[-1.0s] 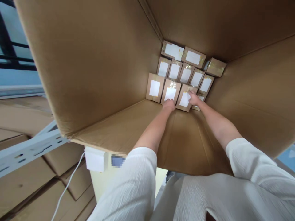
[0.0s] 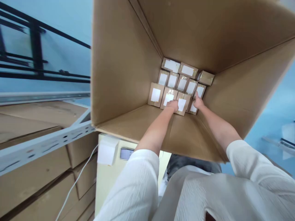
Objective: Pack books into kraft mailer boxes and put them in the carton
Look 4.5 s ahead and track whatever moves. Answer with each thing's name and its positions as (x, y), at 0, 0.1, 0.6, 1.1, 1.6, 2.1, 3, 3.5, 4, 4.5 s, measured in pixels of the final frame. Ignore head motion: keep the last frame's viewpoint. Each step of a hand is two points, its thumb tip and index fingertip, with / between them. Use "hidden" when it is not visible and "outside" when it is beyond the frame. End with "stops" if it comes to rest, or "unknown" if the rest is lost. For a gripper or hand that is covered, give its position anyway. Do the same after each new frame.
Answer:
left hand: (177, 109)/(178, 104) (178, 108)/(178, 104) (178, 126)/(180, 117) (174, 157)/(175, 140) (153, 210)/(150, 196) outside outside outside outside outside
right hand: (190, 102)/(194, 92) (194, 100)/(198, 89) (204, 118)/(201, 113) (213, 134)/(207, 129) (167, 180)/(162, 176) outside outside outside outside outside

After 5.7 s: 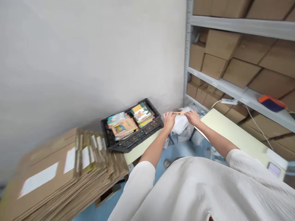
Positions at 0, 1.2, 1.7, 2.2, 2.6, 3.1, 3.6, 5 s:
small pink book: (178, 114) (217, 124) (216, 125) (216, 127) (217, 126) (217, 127) (219, 128) (213, 125)
left hand: (175, 116)/(178, 116) (211, 123)/(213, 125) (211, 124)/(212, 125) (210, 128)/(213, 127) (210, 131)/(213, 130) (209, 131)/(213, 130) (215, 129)/(217, 130) (206, 129)/(210, 128)
right hand: (186, 116)/(184, 116) (222, 130)/(220, 129) (217, 133)/(216, 131) (215, 132)/(215, 130) unknown

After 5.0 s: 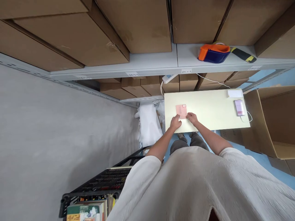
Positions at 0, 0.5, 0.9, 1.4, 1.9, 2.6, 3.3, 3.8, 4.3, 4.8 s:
small pink book: (181, 112) (190, 108) (182, 109) (182, 110) (175, 105) (170, 101) stops
black and yellow utility knife: (243, 55) (243, 55) (243, 55) (243, 55) (243, 55) (243, 55) (243, 55) (242, 54) (243, 61) (231, 109)
left hand: (180, 122)/(180, 116) (189, 115)/(191, 108) (178, 117)/(179, 110) (181, 122)/(184, 117) (175, 121)/(176, 115) (171, 117)/(172, 112) (175, 118)/(174, 111) (194, 114)/(194, 108) (202, 120)/(202, 115) (203, 123)/(204, 119)
right hand: (186, 116)/(186, 114) (193, 110)/(192, 111) (185, 118)/(182, 116) (187, 122)/(184, 116) (181, 123)/(177, 114) (176, 119)/(172, 109) (209, 104)/(208, 98) (242, 63)/(243, 57) (242, 69)/(242, 63) (231, 114)/(229, 112)

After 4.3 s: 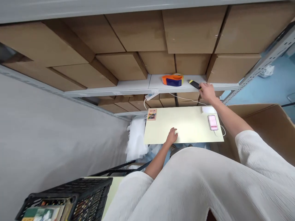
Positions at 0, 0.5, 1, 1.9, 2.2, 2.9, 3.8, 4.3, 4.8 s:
black and yellow utility knife: (195, 85) (203, 124) (204, 124) (204, 127) stops
orange and blue tape dispenser: (173, 80) (173, 80) (173, 80) (172, 80) (174, 88) (196, 125) stops
left hand: (176, 134)/(177, 129) (177, 136)/(180, 133) (175, 137)/(176, 134) (163, 134)/(165, 131) (167, 132)/(170, 129) (172, 138)/(175, 136) (167, 136)/(170, 133) (151, 142)/(152, 137) (137, 152)/(137, 146)
right hand: (198, 90)/(198, 86) (204, 129)/(203, 126) (202, 126)/(202, 124) (174, 84)/(175, 81) (178, 96)/(179, 94) (195, 128)/(196, 127) (188, 126)/(190, 125) (164, 127)/(164, 126) (141, 134)/(142, 133)

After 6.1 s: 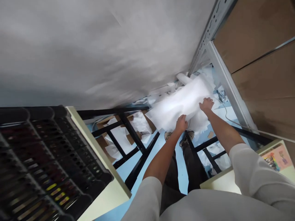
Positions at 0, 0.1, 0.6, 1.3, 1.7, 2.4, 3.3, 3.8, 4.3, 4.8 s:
small pink book: (276, 160) (276, 160) (276, 160) (276, 160) (276, 160) (276, 160) (276, 160) (276, 160) (266, 159) (270, 160)
white foam wrapping sheet: (181, 106) (181, 106) (181, 105) (196, 109) (240, 144) outside (249, 214) (244, 209) stops
left hand: (185, 122)/(187, 115) (185, 122)/(187, 115) (185, 123)/(187, 117) (189, 127)/(192, 120) (215, 150)/(223, 140) outside/(237, 206) (225, 206)/(231, 190) (226, 199)/(233, 184) (216, 188)/(228, 185) (214, 186)/(227, 184)
right hand: (200, 101)/(203, 100) (200, 101)/(204, 100) (201, 102)/(201, 101) (213, 101)/(212, 96) (276, 154)/(285, 150) outside outside (254, 200)/(253, 191) (249, 159)/(252, 162) (248, 159)/(252, 162)

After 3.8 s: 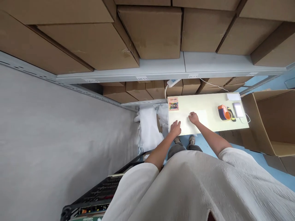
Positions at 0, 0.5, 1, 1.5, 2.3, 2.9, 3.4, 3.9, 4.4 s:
small pink book: (173, 104) (173, 104) (172, 104) (188, 106) (193, 119) stops
white foam wrapping sheet: (190, 122) (190, 122) (190, 122) (190, 122) (195, 123) (197, 121) (199, 118) (193, 120) (194, 120)
left hand: (180, 129)/(180, 122) (175, 130)/(179, 124) (175, 131)/(179, 124) (174, 131)/(179, 123) (189, 128)/(189, 122) (192, 131)/(193, 123) (194, 131)/(194, 122) (190, 129)/(192, 120) (192, 130)/(194, 122)
right hand: (189, 116)/(189, 113) (175, 109)/(180, 107) (175, 109)/(178, 108) (192, 110)/(195, 109) (203, 122)/(205, 120) (202, 122)/(204, 122) (203, 120)/(202, 118) (195, 123)/(193, 122) (200, 121)/(198, 118)

